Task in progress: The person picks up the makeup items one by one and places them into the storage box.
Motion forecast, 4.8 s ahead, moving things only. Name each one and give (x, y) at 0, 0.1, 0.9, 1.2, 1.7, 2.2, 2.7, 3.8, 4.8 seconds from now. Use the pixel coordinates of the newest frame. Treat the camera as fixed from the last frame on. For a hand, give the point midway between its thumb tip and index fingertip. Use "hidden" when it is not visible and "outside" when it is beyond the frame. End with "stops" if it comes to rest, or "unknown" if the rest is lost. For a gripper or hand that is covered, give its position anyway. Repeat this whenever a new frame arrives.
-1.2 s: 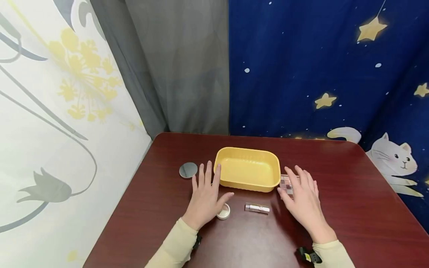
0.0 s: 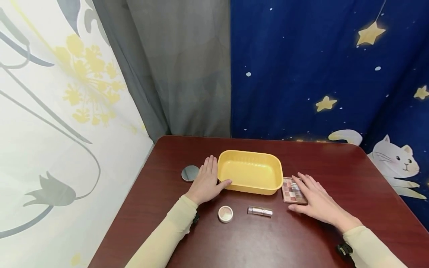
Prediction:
eyeshadow palette: (294, 190) (294, 190) (294, 190) (294, 190) (293, 189) (294, 190) (294, 189) (297, 182) (297, 170)
right hand: (288, 192) (287, 192) (287, 191) (288, 191) (288, 191) (288, 192) (289, 190) (292, 184) (294, 173)

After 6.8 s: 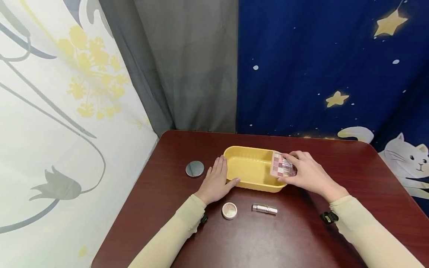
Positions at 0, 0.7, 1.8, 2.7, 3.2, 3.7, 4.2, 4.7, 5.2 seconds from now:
eyeshadow palette: (284, 165) (276, 165) (267, 166) (266, 169) stops
right hand: (278, 168) (269, 167) (260, 169) (259, 171) (258, 171) (257, 171) stops

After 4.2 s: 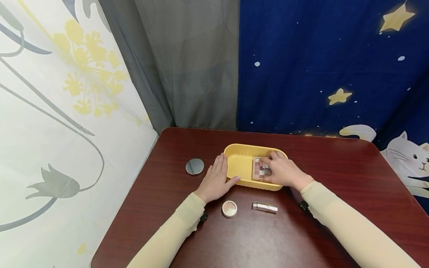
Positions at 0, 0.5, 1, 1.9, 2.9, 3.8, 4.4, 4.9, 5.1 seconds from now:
right hand: (257, 171) (257, 171) (256, 171) (256, 171) (254, 175) (259, 205) (263, 219) (262, 219) (262, 216)

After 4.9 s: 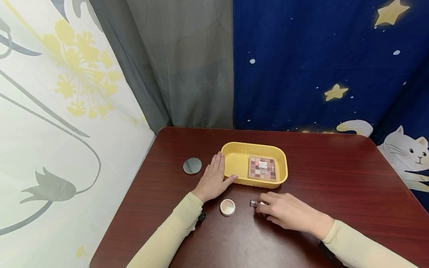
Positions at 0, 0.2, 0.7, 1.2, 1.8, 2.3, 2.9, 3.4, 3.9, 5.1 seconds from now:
silver lipstick tube: (262, 204) (262, 203) (262, 205) (262, 205) (261, 203) (261, 197) (262, 184) (263, 176) (264, 173) (265, 177)
right hand: (260, 217) (259, 213) (254, 208) (255, 207) (254, 204) (254, 199) (254, 184) (255, 176) (255, 172) (259, 176)

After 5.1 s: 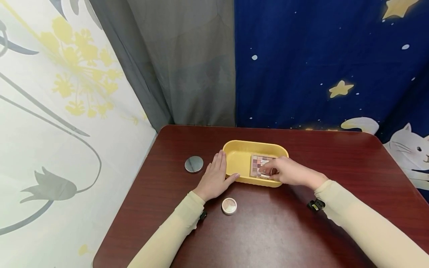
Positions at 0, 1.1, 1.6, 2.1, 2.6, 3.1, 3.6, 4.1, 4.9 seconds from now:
right hand: (261, 176) (266, 179) (265, 179) (260, 177) (257, 176) (261, 174) (270, 166) (275, 164) unknown

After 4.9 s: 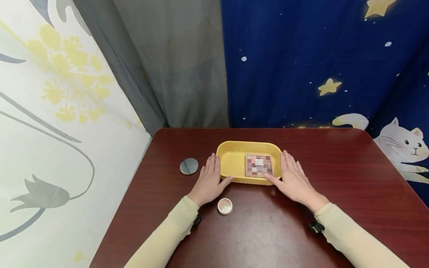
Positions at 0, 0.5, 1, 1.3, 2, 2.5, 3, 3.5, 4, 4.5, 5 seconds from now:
round compact mirror: (188, 166) (188, 166) (188, 166) (188, 166) (188, 166) (190, 166) (190, 166) (192, 165) (195, 162) (200, 158) (209, 153)
left hand: (221, 166) (214, 173) (209, 179) (202, 176) (192, 168) (193, 166) (194, 166) (195, 164) (198, 162) (203, 157) (213, 153)

